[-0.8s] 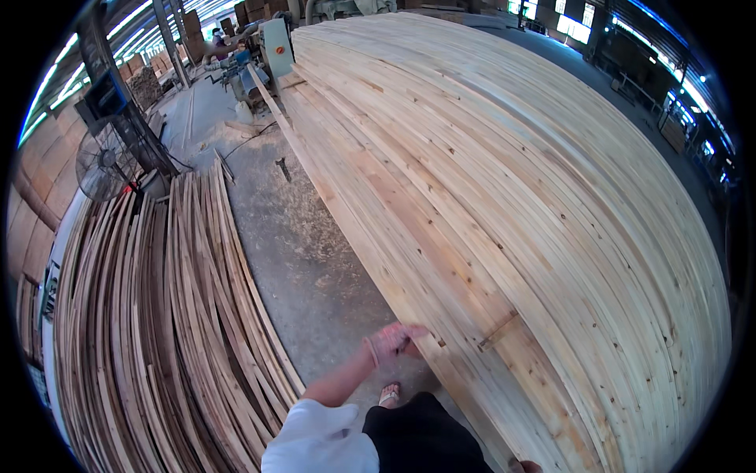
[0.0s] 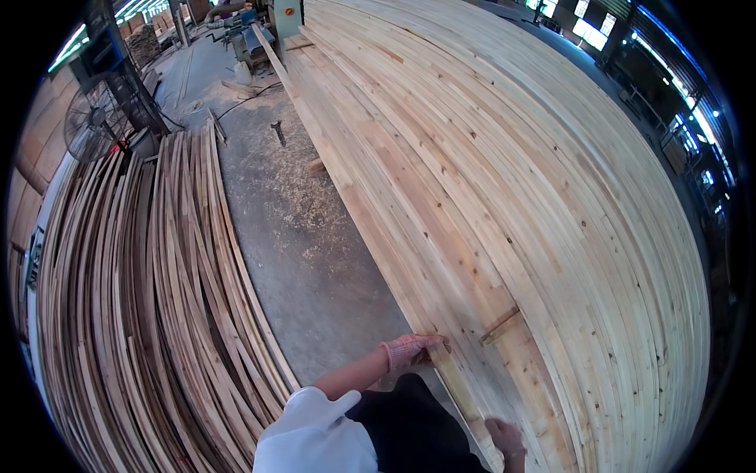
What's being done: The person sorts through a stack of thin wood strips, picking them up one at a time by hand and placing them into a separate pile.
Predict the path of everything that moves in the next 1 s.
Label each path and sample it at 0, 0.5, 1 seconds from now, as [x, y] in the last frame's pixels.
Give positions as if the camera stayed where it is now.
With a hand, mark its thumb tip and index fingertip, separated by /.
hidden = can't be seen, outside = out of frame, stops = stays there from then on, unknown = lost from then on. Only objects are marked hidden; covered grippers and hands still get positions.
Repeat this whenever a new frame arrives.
long pale wood strip: [365, 227] [372, 235] [382, 269]
left hand: [439, 339]/[447, 341] [430, 324]/[435, 325] [316, 419]/[314, 427]
right hand: [489, 420]/[492, 419] [489, 456]/[493, 455] [479, 460]/[482, 454]

